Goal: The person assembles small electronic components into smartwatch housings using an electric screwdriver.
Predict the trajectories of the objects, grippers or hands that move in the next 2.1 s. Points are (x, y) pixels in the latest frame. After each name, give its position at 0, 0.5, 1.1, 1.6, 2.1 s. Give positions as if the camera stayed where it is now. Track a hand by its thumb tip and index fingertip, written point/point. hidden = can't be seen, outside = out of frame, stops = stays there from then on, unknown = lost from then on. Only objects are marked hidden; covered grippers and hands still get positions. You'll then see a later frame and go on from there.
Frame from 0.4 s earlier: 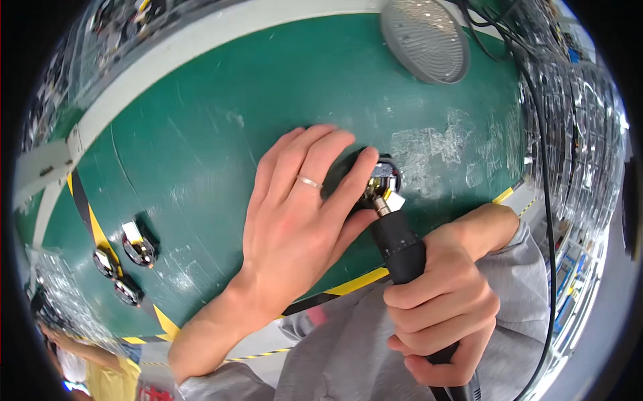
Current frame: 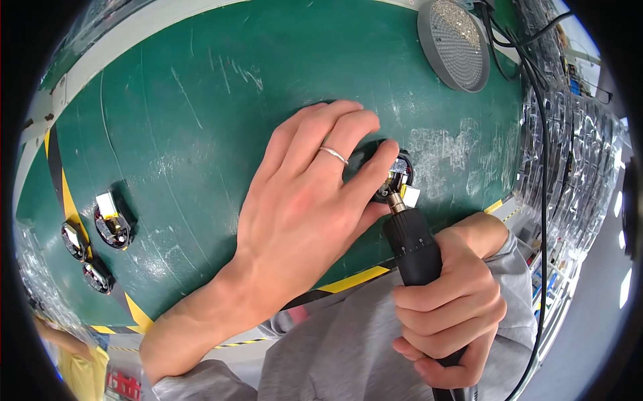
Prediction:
black electric screwdriver: (426, 286) (436, 281) (527, 264) (518, 253) (520, 251)
left hand: (353, 213)/(393, 157) (362, 209)/(393, 154) (369, 227)/(393, 181) (369, 225)/(393, 180) (371, 222)/(392, 177)
right hand: (400, 340)/(425, 350) (417, 343)/(441, 350) unknown

